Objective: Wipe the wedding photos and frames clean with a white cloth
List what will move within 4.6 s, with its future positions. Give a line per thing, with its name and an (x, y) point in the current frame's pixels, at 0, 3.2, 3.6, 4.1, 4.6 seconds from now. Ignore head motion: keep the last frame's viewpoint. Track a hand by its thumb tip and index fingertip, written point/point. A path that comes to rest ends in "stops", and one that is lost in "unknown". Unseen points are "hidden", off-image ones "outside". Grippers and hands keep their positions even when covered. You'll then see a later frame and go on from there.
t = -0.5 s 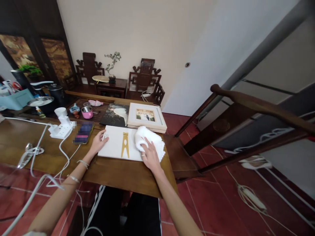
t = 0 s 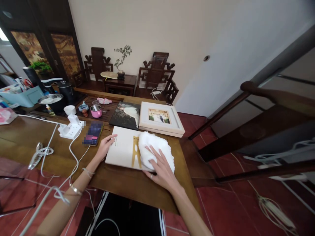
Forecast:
white cloth: (156, 151) (162, 170) stops
small white wedding photo plaque: (132, 149) (114, 140) (116, 126) (122, 121) hidden
large dark wedding photo plaque: (126, 115) hidden (124, 107) (125, 107) (124, 110)
left hand: (116, 138)/(117, 136) (106, 152)/(105, 147) (110, 133)/(109, 134) (120, 125)/(120, 125) unknown

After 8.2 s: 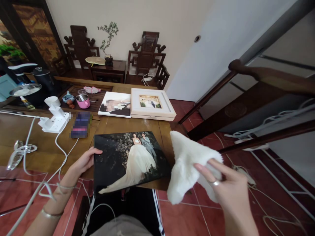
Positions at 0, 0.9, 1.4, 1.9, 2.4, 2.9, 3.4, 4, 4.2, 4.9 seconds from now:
white cloth: (192, 165) (190, 152) (198, 127) (153, 143) (154, 143) (154, 141) (156, 153) (153, 132) (152, 131) (158, 162)
large dark wedding photo plaque: (132, 159) (127, 147) (127, 146) stops
left hand: (103, 151)/(103, 149) (108, 142)/(101, 136) (113, 143)/(104, 133) (112, 143)/(104, 134) (110, 142)/(101, 129) (110, 146)/(111, 134) (104, 141)/(109, 133) stops
right hand: (197, 164)/(204, 168) (192, 154)/(208, 137) (188, 152)/(193, 152) (163, 158)/(146, 156) (155, 159)/(145, 159) (158, 156)/(149, 158) (158, 170)/(151, 175) (152, 145)/(144, 144) (151, 145)/(144, 144) (160, 183)/(153, 187)

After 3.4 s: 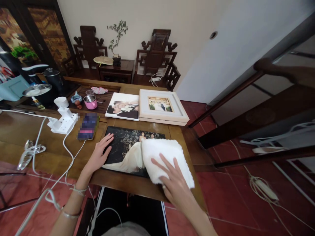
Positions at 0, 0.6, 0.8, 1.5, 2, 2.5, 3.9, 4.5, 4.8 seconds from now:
white cloth: (166, 161) (163, 138) (162, 136) (169, 173) (162, 139) (167, 152) (165, 157) (154, 134) (153, 163)
right hand: (169, 182)/(161, 186) (162, 152)/(153, 150) (161, 152)/(153, 150) (171, 196)/(163, 201) (162, 152)/(152, 147) (170, 171)/(159, 169) (170, 180)/(160, 182) (152, 146)/(142, 141) (157, 185)/(144, 184)

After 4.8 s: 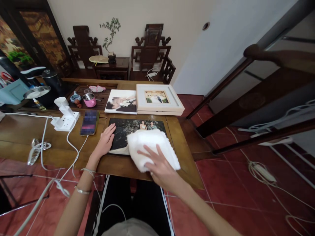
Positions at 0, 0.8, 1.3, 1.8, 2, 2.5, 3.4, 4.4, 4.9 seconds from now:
white cloth: (152, 149) (143, 137) (138, 128) (140, 153) (148, 151) (133, 138) (130, 123) (157, 124) (165, 155)
right hand: (157, 169)/(145, 169) (143, 153)/(131, 150) (134, 138)/(125, 135) (138, 171)/(127, 170) (148, 167)/(139, 168) (129, 153)/(119, 152) (121, 126)/(119, 127) (156, 133)/(157, 136) (168, 172)/(163, 176)

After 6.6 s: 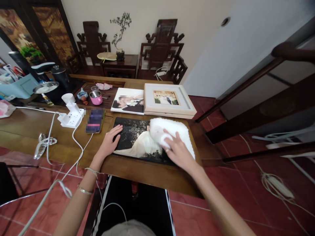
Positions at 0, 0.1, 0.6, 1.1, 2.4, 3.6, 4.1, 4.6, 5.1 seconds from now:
white cloth: (170, 136) (169, 150) (154, 125) (148, 160) (148, 139) (154, 125) (164, 146) (164, 125) (168, 155)
right hand: (166, 147)/(165, 149) (167, 165)/(163, 168) (148, 133)/(144, 134) (146, 176)/(135, 175) (141, 151)/(134, 148) (148, 125)/(147, 128) (162, 161)/(165, 165) (159, 131)/(162, 136) (165, 169)/(163, 173)

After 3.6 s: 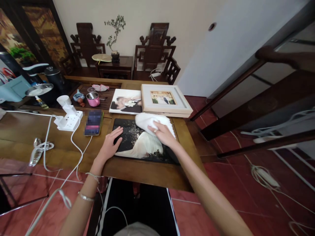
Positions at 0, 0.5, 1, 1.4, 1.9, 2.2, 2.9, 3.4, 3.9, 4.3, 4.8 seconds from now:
white cloth: (154, 125) (164, 145) (163, 125) (169, 154) (171, 154) (172, 155) (162, 124) (162, 146) (157, 133) (160, 146) (155, 134)
right hand: (148, 125)/(146, 128) (164, 160)/(166, 164) (159, 131)/(162, 135) (166, 169)/(165, 172) unknown

